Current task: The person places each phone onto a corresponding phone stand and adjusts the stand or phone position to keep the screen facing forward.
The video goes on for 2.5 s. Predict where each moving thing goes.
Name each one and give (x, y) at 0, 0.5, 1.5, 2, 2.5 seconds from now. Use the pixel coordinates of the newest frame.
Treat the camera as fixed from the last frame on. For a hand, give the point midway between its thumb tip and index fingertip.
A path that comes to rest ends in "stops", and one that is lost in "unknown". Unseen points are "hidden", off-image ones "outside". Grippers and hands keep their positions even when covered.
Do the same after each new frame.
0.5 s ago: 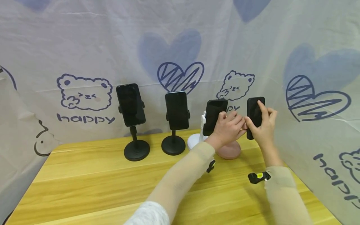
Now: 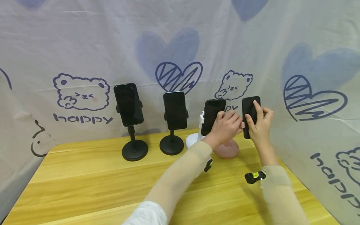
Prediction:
left hand: (237, 120) (235, 119) (221, 133) (203, 137) (173, 138)
right hand: (246, 109) (245, 107) (254, 110) (256, 113) (252, 118)

